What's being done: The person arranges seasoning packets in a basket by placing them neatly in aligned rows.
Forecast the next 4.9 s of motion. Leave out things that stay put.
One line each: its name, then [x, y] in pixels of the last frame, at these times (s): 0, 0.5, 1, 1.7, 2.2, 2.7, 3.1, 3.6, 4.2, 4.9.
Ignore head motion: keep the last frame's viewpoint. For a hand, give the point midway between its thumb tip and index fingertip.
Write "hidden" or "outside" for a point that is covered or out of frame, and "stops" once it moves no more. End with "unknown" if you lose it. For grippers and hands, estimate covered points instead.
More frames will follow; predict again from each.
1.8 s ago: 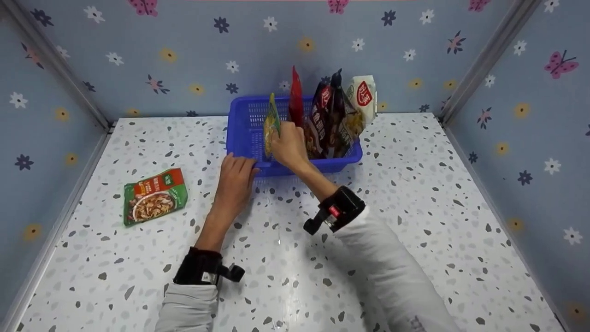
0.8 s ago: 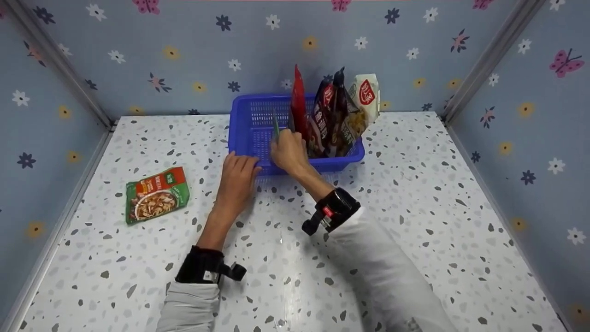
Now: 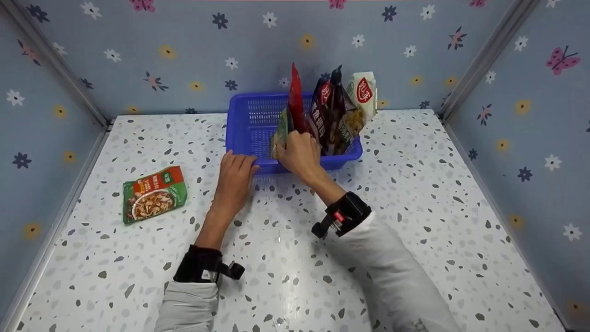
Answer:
yellow-green seasoning packet: [280, 134] [282, 135] [295, 131] stops
green and orange seasoning packet: [154, 196] [154, 196] [154, 196] [154, 196] [154, 196] [154, 196] [154, 196] [160, 193] [163, 194] [169, 202]
left hand: [251, 158] [251, 157] [252, 158] [251, 158] [248, 155] [191, 157] [155, 165] [152, 176] [148, 181] [148, 181]
right hand: [278, 143] [284, 148] [293, 155] [300, 155] stops

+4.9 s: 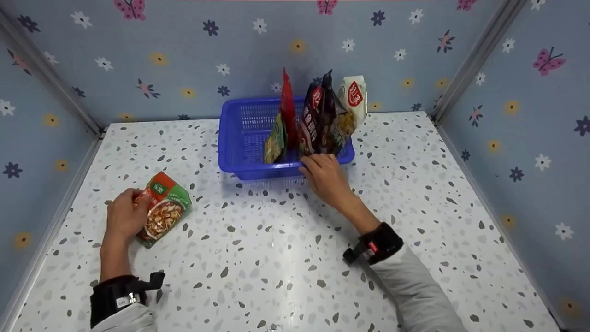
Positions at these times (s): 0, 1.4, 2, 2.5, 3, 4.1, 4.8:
green and orange seasoning packet: [160, 209] [244, 168] [283, 167] [284, 168] [290, 160] [308, 143] [307, 143]
left hand: [140, 188] [218, 152] [256, 151] [258, 152] [245, 148] [239, 163] [242, 167]
right hand: [293, 160] [290, 154] [289, 154] [296, 164] [300, 156] [321, 144] [318, 141]

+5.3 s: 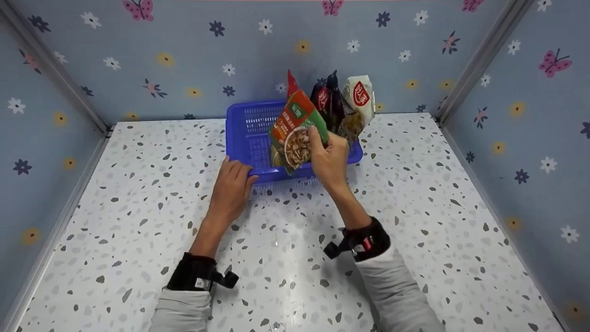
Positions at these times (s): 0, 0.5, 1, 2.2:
green and orange seasoning packet: [297, 133] [271, 130] [259, 140] [270, 145]
right hand: [301, 129] [270, 124] [256, 136] [275, 148]

